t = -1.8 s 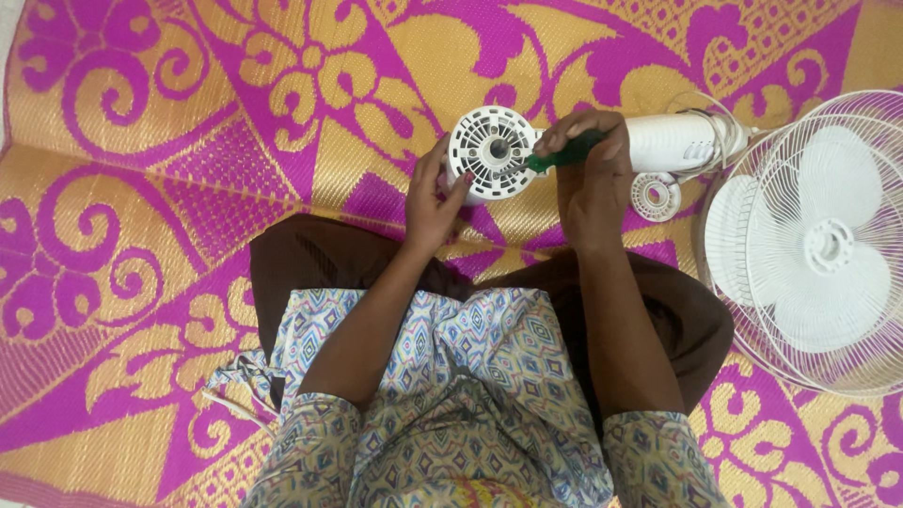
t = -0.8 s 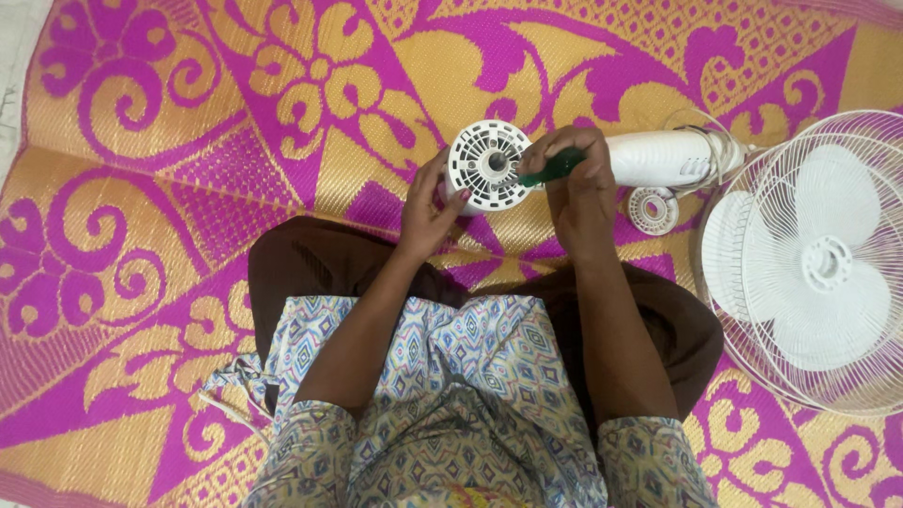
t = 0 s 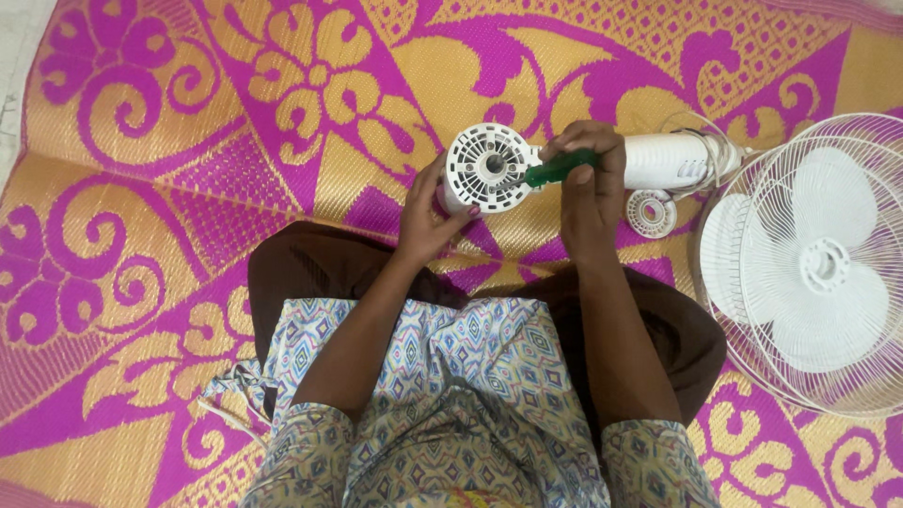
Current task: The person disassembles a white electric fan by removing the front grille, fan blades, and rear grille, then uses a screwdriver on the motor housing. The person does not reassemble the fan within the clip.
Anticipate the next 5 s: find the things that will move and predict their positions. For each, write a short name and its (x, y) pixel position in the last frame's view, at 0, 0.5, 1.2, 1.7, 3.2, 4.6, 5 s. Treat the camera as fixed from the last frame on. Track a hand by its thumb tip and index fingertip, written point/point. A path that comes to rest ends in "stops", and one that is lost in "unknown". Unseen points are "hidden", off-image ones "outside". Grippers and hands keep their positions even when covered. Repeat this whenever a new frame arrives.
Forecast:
right hand: (585, 170)/(572, 150) (605, 168)/(559, 156) (591, 176)/(567, 159) (615, 166)/(565, 165) (612, 165)/(566, 153) (628, 180)/(582, 158) (636, 156)/(591, 151)

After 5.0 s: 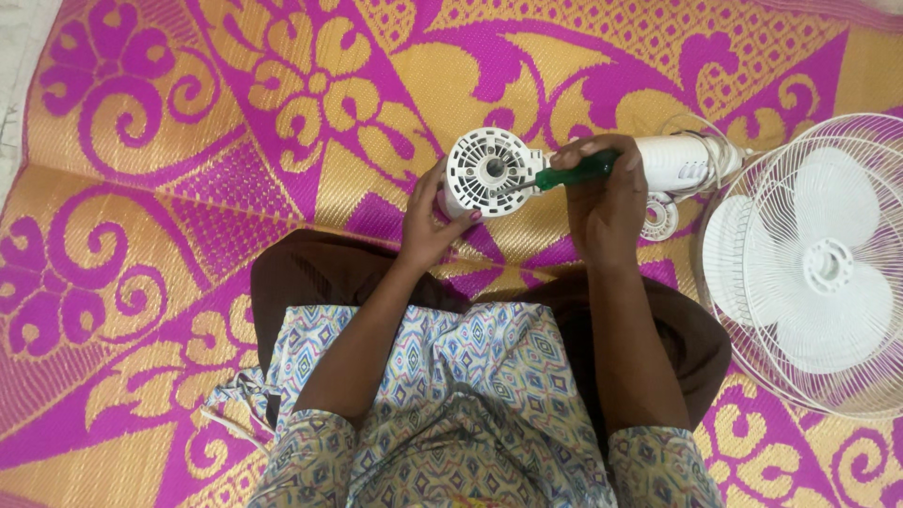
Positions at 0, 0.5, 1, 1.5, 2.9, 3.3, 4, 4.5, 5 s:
green-handled screwdriver: (559, 176) (563, 174) (548, 181) (552, 179) (546, 169) (541, 164) (545, 163) (558, 163) (556, 172)
right hand: (637, 158)/(592, 154) (654, 156)/(590, 150) (605, 177)/(573, 161) (628, 156)/(576, 157) (572, 156)/(567, 138) (593, 144)/(551, 134) (571, 156)/(560, 133) (619, 148)/(591, 110) (619, 160)/(582, 143)

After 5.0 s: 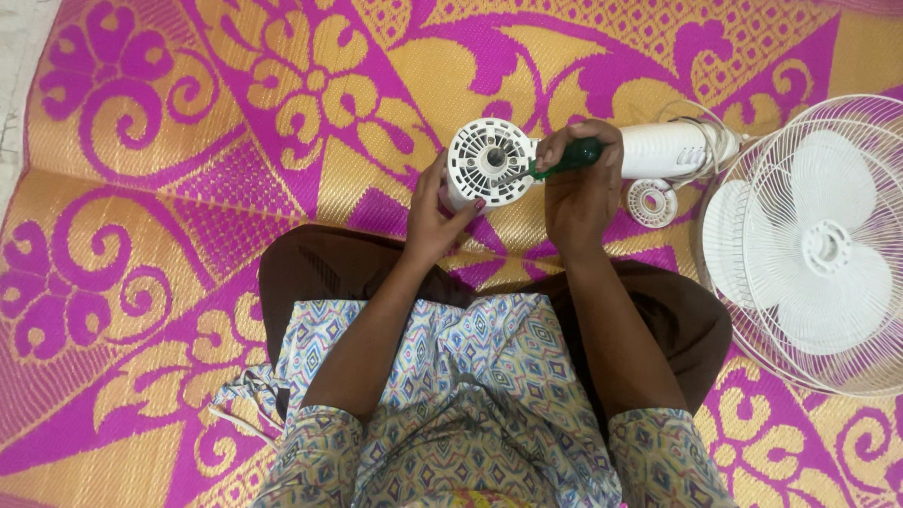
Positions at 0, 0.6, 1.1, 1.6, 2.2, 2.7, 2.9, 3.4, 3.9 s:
left hand: (481, 205)/(447, 149) (483, 205)/(449, 149) (482, 206)/(449, 150) (481, 206)/(449, 151) (482, 206)/(449, 151) (483, 206)/(449, 151) (482, 207)/(448, 152) (484, 207)/(470, 167) (489, 212)/(484, 182)
right hand: (616, 150)/(579, 133) (614, 153)/(578, 136) (615, 152)/(579, 136) (618, 154)/(582, 137) (621, 152)/(582, 136) (619, 154)/(575, 147) (571, 159)/(574, 142) (574, 155)/(574, 119) (607, 172)/(575, 134)

